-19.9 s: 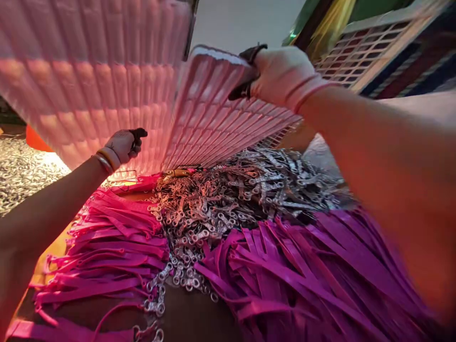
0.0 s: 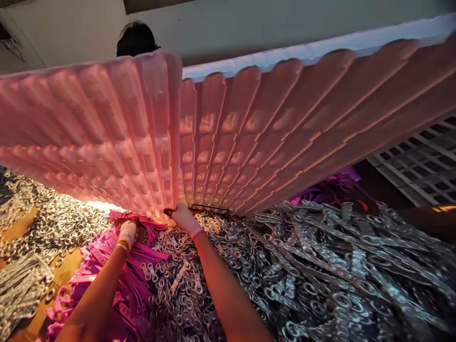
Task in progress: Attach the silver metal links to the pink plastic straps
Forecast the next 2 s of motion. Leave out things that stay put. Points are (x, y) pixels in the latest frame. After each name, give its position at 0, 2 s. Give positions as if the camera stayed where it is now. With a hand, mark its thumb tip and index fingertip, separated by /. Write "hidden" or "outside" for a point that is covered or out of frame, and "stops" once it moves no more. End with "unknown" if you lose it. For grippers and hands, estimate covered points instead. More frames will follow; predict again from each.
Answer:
translucent ribbed plastic tray: (96, 133) (109, 151)
left hand: (138, 217)/(140, 222) (144, 225)/(143, 215)

